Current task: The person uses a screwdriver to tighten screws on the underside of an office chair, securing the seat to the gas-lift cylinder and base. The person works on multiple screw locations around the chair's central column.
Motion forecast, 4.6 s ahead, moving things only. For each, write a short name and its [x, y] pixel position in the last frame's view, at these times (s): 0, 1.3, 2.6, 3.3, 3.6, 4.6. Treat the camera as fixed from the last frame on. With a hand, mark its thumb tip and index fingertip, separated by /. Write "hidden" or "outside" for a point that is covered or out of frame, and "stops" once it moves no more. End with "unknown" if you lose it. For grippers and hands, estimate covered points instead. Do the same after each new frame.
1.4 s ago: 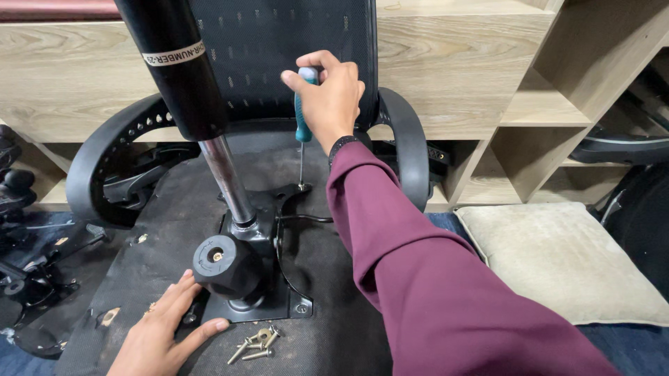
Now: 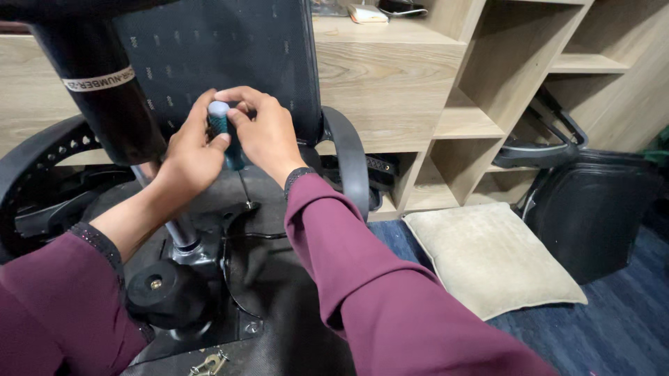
teal and grey screwdriver: [231, 151] [245, 146] [243, 151] [229, 152] [230, 145] [219, 106]
left hand: [226, 136]/[211, 89] [261, 130]/[227, 113] [252, 133]/[236, 122] [233, 125]/[216, 111] [235, 119]/[212, 115] [252, 189]/[232, 168]
right hand: [234, 112]/[222, 95] [274, 236]/[305, 243] [259, 239]/[293, 248] [265, 240]/[296, 245] [264, 242]/[295, 246] [221, 103]/[216, 79]

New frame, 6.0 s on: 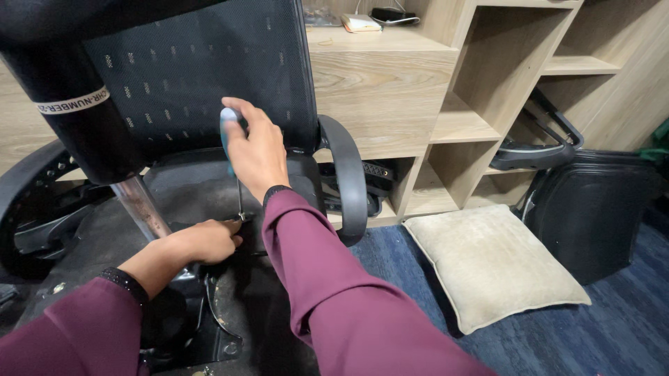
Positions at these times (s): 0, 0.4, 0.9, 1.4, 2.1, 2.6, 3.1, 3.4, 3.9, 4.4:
right hand: [226, 119]/[224, 96] [223, 120]/[221, 101] [211, 128]/[218, 108] [221, 116]/[217, 95] [217, 123]/[213, 105] [223, 112]/[219, 93] [209, 122]/[218, 107] [212, 116]/[225, 101] [213, 122]/[215, 104] [223, 116]/[223, 93]

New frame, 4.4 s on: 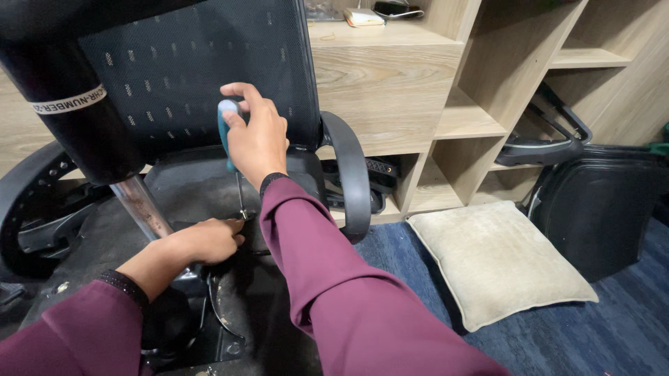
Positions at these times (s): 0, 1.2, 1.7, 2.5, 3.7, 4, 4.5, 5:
teal and grey screwdriver: [229, 155] [228, 156] [235, 157] [231, 159] [231, 157] [232, 157] [226, 157] [264, 144]
left hand: [241, 237]/[241, 220] [244, 242]/[249, 228] [205, 254]/[209, 265] [194, 263]/[202, 273] [195, 262]/[203, 272] [194, 263]/[204, 272] [195, 262]/[205, 270] [223, 230]/[228, 227]
right hand: [223, 113]/[223, 90] [225, 113]/[216, 92] [219, 119]/[238, 98] [209, 120]/[224, 96] [208, 116]/[219, 98] [225, 104]/[217, 88] [217, 109]/[209, 89] [267, 121]/[283, 98]

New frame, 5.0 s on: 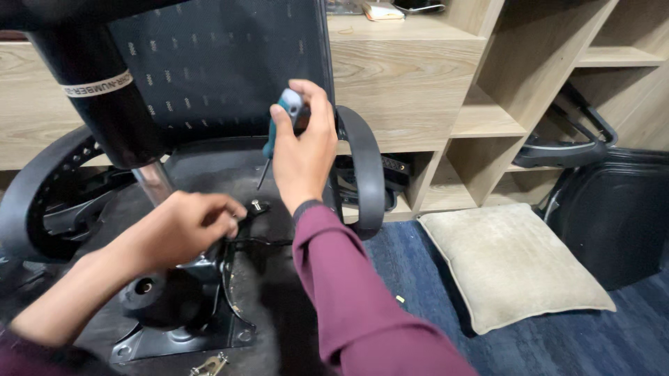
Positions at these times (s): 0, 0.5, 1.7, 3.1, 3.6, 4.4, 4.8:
teal and grey screwdriver: [274, 134] [290, 198] [287, 204] [305, 266] [294, 270] [283, 284] [291, 281]
left hand: [231, 219]/[236, 216] [242, 212]/[250, 207] [262, 220]/[268, 209] outside/[223, 348] outside/[235, 370] outside/[230, 368] outside/[195, 366]
right hand: [277, 111]/[294, 88] [282, 200]/[300, 189] [292, 205]/[310, 192] [345, 286]/[330, 272] [344, 290]/[327, 270] [348, 280]/[336, 275] [359, 271]/[347, 268]

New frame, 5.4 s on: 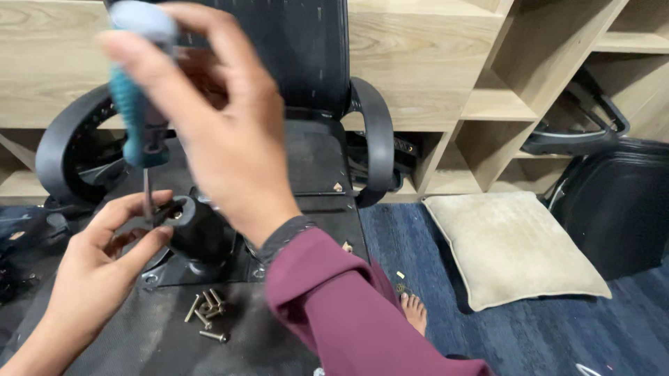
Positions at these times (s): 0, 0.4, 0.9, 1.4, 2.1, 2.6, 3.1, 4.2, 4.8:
teal and grey screwdriver: [143, 120] [91, 75] [82, 66] [82, 92] [103, 102] [93, 106] [92, 105] [90, 109] [73, 95]
left hand: [165, 234]/[166, 201] [165, 226]/[172, 205] [168, 224]/[180, 210] [167, 232]/[177, 215] [163, 230]/[180, 212] [157, 227]/[178, 211] [162, 228]/[185, 213] stops
right hand: [125, 60]/[156, 47] [11, 69]/[58, 45] [24, 64]/[42, 15] [2, 32]/[15, 16] outside [7, 10]/outside outside [12, 7]/outside outside

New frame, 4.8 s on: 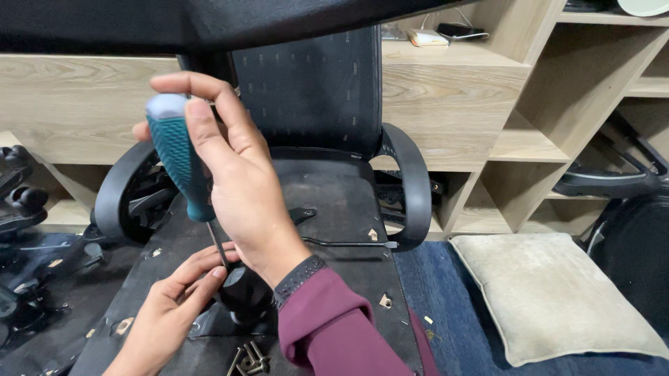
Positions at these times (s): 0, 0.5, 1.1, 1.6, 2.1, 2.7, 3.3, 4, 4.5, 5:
teal and grey screwdriver: [191, 186] [202, 182] [195, 158] [193, 162] [196, 179] [199, 167] [204, 159] [204, 166] [209, 167] [203, 174]
right hand: [198, 104]/[156, 87] [209, 102]/[165, 105] [146, 129]/[156, 106] [152, 142]/[160, 122] [155, 120]/[167, 117] [173, 102]/[171, 100] [165, 118]/[160, 106] [195, 98]/[179, 92] [204, 99]/[184, 97] [187, 99]/[176, 95]

